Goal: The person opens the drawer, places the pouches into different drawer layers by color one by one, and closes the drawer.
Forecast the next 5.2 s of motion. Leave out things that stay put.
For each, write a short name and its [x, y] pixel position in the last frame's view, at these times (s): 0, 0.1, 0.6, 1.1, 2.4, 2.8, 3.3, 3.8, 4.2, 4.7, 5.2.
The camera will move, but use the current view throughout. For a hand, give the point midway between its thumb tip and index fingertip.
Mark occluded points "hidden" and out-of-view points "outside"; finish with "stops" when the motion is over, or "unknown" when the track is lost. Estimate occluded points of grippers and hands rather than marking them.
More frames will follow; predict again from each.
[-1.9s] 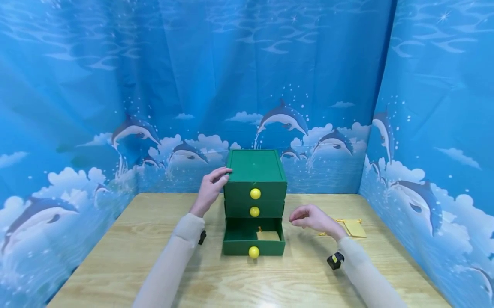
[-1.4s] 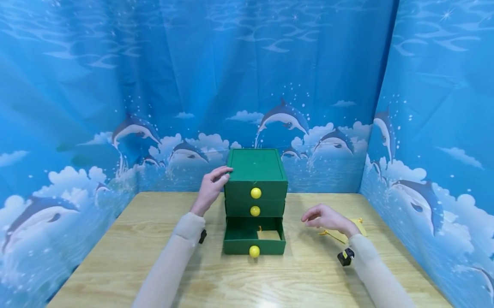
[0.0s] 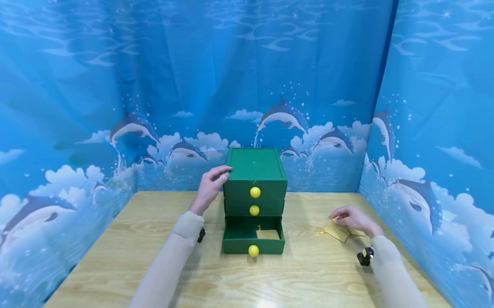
yellow drawstring pouch: [337, 231] [337, 231] [337, 231] [337, 231] [334, 235] [332, 236] [324, 230] [313, 226] [308, 222] [304, 223] [298, 222]
right hand: [332, 221] [333, 221] [334, 223] [332, 226] [327, 230] [326, 230] [319, 222] [310, 218] [305, 215] [301, 215] [297, 216]

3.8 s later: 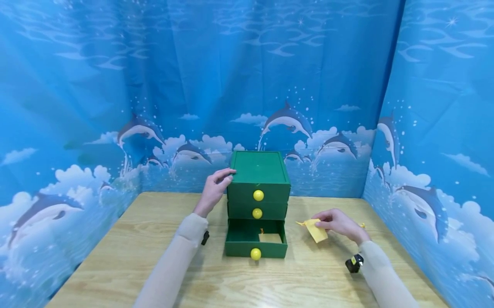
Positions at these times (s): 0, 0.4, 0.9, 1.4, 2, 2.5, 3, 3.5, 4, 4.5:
yellow drawstring pouch: [316, 230] [311, 226] [307, 227] [301, 226] [292, 229] [288, 232] [283, 227] [274, 226] [268, 229] [261, 232]
right hand: [313, 222] [308, 219] [305, 219] [300, 219] [291, 219] [287, 224] [283, 221] [276, 221] [271, 224] [263, 228]

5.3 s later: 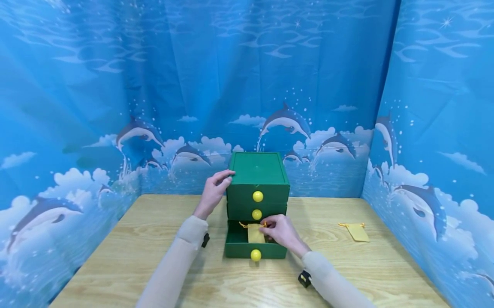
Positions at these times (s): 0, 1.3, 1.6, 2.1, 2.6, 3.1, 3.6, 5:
right hand: [258, 228] [269, 221] [275, 221] [283, 220] [288, 220] [295, 223] [304, 223] [330, 224]

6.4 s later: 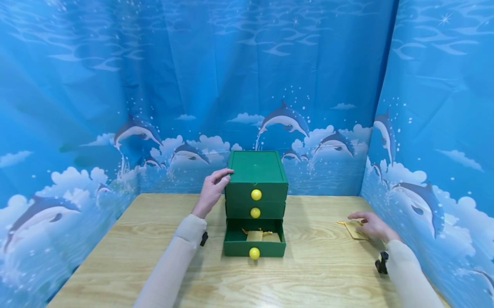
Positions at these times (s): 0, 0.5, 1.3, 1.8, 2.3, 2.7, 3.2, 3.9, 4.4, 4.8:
yellow drawstring pouch: [355, 230] [354, 233] [347, 234] [338, 227] [325, 223] [318, 222] [309, 222] [298, 222] [289, 226] [279, 225]
right hand: [353, 225] [352, 231] [348, 227] [338, 219] [327, 214] [321, 214] [313, 213] [302, 213] [294, 216] [286, 216]

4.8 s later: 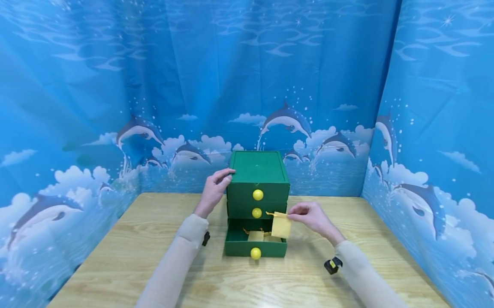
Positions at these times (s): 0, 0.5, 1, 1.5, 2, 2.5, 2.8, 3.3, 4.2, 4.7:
yellow drawstring pouch: [281, 225] [271, 230] [260, 232] [254, 232] [246, 233] stops
right hand: [288, 217] [277, 221] [265, 225] [258, 226] [251, 228] [249, 228] [250, 228] [250, 228] [253, 245] [253, 253]

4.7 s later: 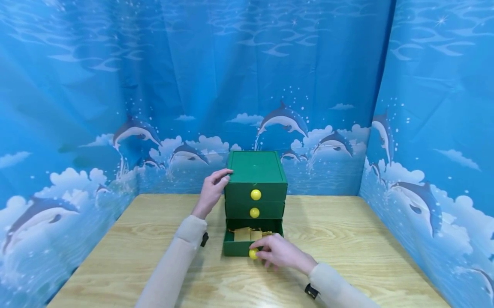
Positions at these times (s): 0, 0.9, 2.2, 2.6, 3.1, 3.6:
green bottom drawer with yellow knob: [253, 244] [253, 237] [254, 226] stops
right hand: [251, 253] [249, 248] [250, 231] [250, 231] [251, 231] [265, 225]

